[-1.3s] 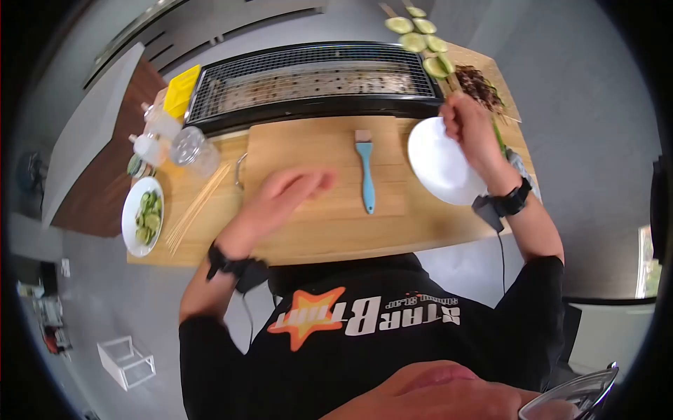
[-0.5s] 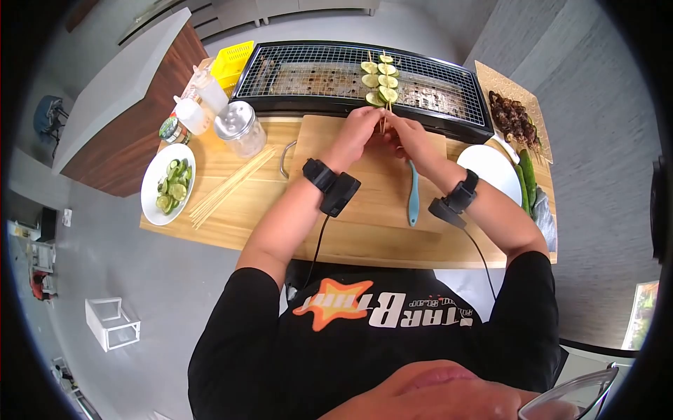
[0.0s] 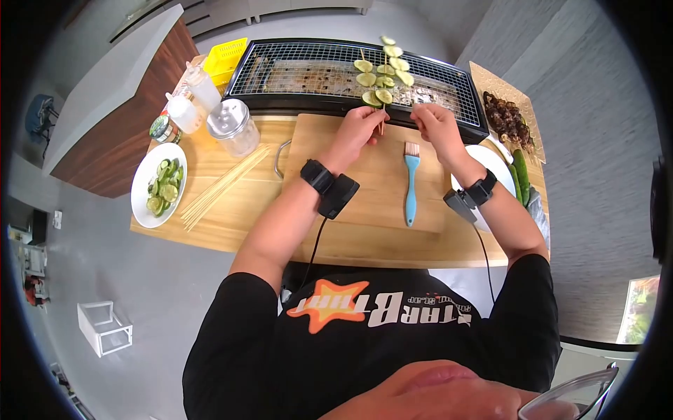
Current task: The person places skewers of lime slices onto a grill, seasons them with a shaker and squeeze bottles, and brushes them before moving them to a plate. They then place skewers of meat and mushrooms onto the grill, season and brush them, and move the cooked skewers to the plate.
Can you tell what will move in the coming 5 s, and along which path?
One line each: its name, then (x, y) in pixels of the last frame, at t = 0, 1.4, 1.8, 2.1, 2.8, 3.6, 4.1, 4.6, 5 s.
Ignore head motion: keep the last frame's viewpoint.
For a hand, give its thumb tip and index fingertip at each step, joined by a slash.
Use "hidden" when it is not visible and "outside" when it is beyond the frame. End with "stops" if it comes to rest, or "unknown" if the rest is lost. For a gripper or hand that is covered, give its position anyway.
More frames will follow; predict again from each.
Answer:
skewer of green slices: (367, 81) (382, 70) (378, 81) (380, 82) (411, 76) (408, 76) (408, 76) (405, 77) (390, 69)
skewer of four green slices: (385, 83) (419, 82) (419, 82) (419, 82) (419, 82) (425, 83) (427, 84) stops
skewer of green slices: (399, 64) (443, 81) stops
left hand: (384, 112)/(388, 120) (390, 113)/(398, 117) (388, 112)/(393, 120) (383, 114)/(385, 127) (403, 99)/(396, 111) (420, 108)/(398, 115) (430, 125)/(416, 129) (406, 114)/(391, 123) (398, 105)/(385, 113)
right hand: (416, 108)/(412, 120) (441, 116)/(438, 121) (440, 120)/(438, 134) (455, 143)/(449, 162) (483, 221)/(474, 230) (527, 202)/(518, 208) (518, 201)/(509, 209) (456, 128)/(451, 137) (451, 124)/(449, 130)

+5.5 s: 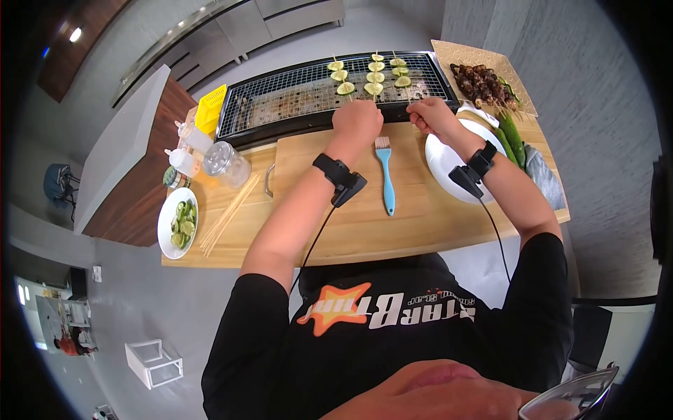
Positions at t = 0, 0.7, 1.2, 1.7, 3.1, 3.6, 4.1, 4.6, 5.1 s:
skewer of green slices: hidden hidden hidden (510, 93) (327, 76) (318, 84) (324, 87) (318, 84) (318, 86)
skewer of green slices: hidden hidden hidden (512, 92) (375, 96) (380, 98) (380, 109) (394, 100) (427, 66)
left hand: (379, 112)/(367, 119) (385, 122)/(377, 120) (362, 138)/(359, 137) (357, 142)/(358, 147) (342, 120)/(349, 133) (324, 111)/(327, 124) (329, 115)/(323, 126) (325, 109)/(315, 123) (348, 127)/(338, 146)
right hand: (410, 108)/(409, 115) (483, 101)/(478, 103) (523, 113)/(526, 125) (525, 111)/(523, 122) (398, 156)/(384, 167) (408, 159)/(396, 171) (410, 164)/(398, 177) (423, 153)/(411, 166) (442, 93)/(435, 101)

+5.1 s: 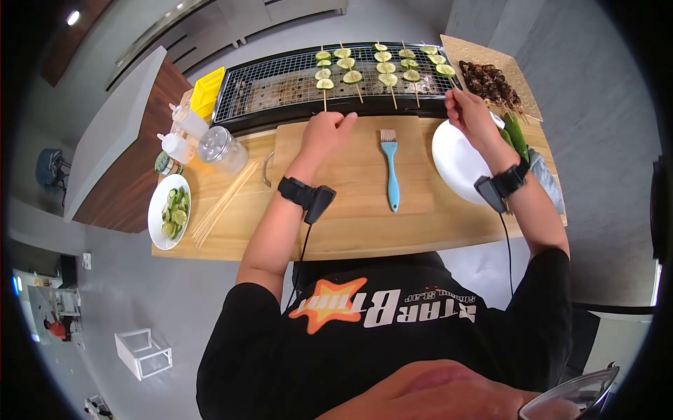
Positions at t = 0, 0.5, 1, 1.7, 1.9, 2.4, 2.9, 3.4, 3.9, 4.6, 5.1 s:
skewer of green slices: hidden hidden hidden (536, 78) (543, 65) (393, 90) (300, 68) (298, 75) stops
clear shaker with metal lid: (223, 150) (223, 150) (223, 150) (223, 150) (223, 150) (223, 150) (223, 150) (223, 150) (227, 142) (234, 130) (361, 46)
left hand: (355, 118)/(342, 136) (359, 128)/(349, 142) (359, 128)/(348, 141) (358, 126)/(348, 141) (360, 127)/(348, 142) (398, 143)/(397, 164) (300, 84)/(300, 103) (299, 99)/(290, 106) (250, 116)/(217, 112) (250, 133)/(222, 121) (362, 63)/(376, 46)
right hand: (454, 90)/(447, 97) (440, 101)/(445, 115) (527, 95)/(530, 99) (540, 111)/(537, 112) (543, 107)/(540, 107) (391, 165)/(387, 166) (409, 208)/(408, 209) (408, 211)/(409, 212) (413, 209)/(413, 211) (415, 207)/(415, 211) (419, 205)/(419, 208)

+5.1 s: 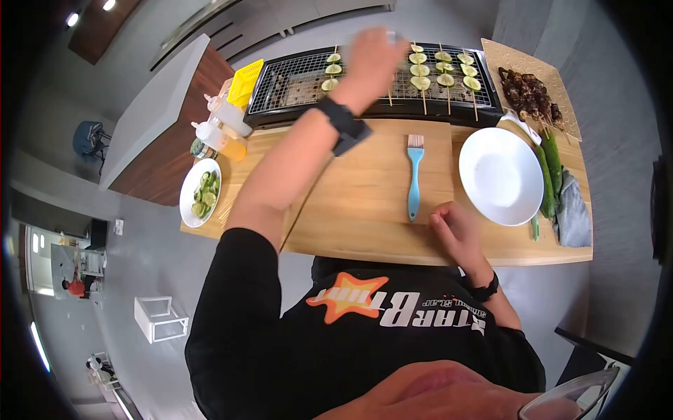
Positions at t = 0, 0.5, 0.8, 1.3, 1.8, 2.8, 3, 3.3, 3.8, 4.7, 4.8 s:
clear shaker with metal lid: (390, 47) (333, 55) (250, 125) (257, 139) stops
squeeze bottle of yellow oil: (220, 141) (220, 141) (220, 141) (220, 141) (220, 141) (230, 91) (305, 77) (425, 82) (268, 85) (198, 145) (198, 145)
blue basting brush: (414, 175) (414, 175) (413, 175) (413, 179) (417, 168) (435, 215) (438, 217) (431, 220) (428, 226) stops
left hand: (390, 65)/(404, 48) (339, 72)/(331, 46) (260, 130)/(233, 112) (262, 141)/(230, 129) (301, 144)/(293, 134) (246, 97)/(234, 76) (313, 89)/(311, 66) (437, 99)/(434, 75) (285, 72)/(273, 60) (219, 123)/(179, 125) (228, 115)/(184, 111)
right hand: (434, 218)/(435, 220) (430, 223)/(432, 209) (417, 233)/(409, 209) (418, 226)/(409, 209) (454, 176)/(443, 166) (483, 191)/(467, 193) (487, 193)/(470, 194) (482, 199)/(467, 198) (477, 200)/(463, 200) (471, 196)/(457, 197) (469, 196)/(455, 196)

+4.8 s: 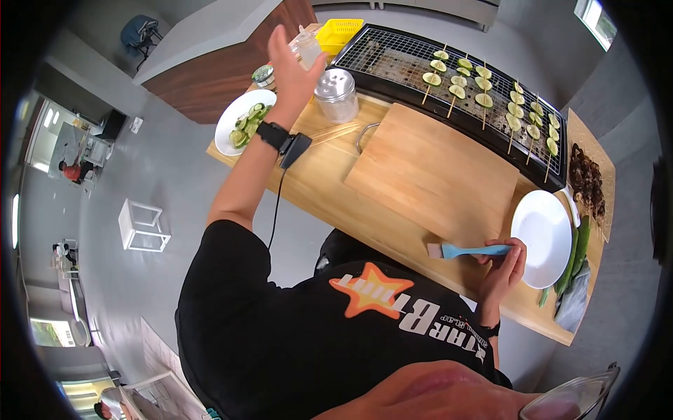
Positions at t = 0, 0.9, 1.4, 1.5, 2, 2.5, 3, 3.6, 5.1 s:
squeeze bottle of yellow oil: (294, 72) (313, 72) (313, 72) (313, 72) (313, 72) (313, 72) (313, 72) (302, 58) (301, 64)
translucent white squeeze bottle: (309, 51) (369, 39) (514, 102) (499, 88) (319, 19) (317, 40) stops
blue basting brush: (470, 251) (472, 256) (476, 258) (475, 259) (472, 260) (474, 256) (473, 256) (474, 256) (494, 244)
left hand: (325, 57)/(278, 31) (389, 50)/(401, 29) (525, 122)/(542, 115) (518, 108)/(531, 90) (329, 9)/outside (335, 41)/(306, 22) (311, 33)/(275, 8) (307, 38)/(292, 35) (417, 102)/(427, 119)
right hand: (519, 247)/(506, 241) (520, 252)/(506, 246) (523, 256)/(511, 250) (522, 256)/(510, 249) (522, 254)/(509, 248) (523, 253)/(511, 246) (521, 252)/(509, 245) (523, 252)/(510, 245) (522, 255)/(522, 248)

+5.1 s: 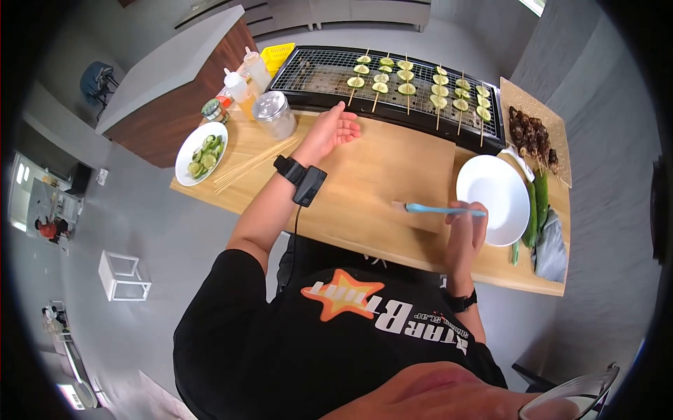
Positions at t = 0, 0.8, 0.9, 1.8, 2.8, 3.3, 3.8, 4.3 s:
skewer of green slices: (360, 71) (357, 69) (357, 69) (354, 68) (362, 70) (350, 68) stops
blue basting brush: (437, 210) (364, 45) (363, 43) (373, 41) (365, 40) (358, 66) (386, 44) (387, 65)
left hand: (342, 105)/(355, 118) (346, 101)/(353, 110) (346, 100)/(353, 109) (345, 98)/(350, 107) (348, 100)/(344, 110) (347, 98)/(342, 110) (348, 90)/(343, 113) (365, 101)/(372, 113)
right hand: (468, 213)/(467, 207) (370, 37)/(372, 34) (367, 36)/(370, 32) (387, 25)/(387, 24) (369, 29)/(373, 25) (363, 56)/(365, 53) (388, 37)/(390, 33) (395, 56)/(396, 52)

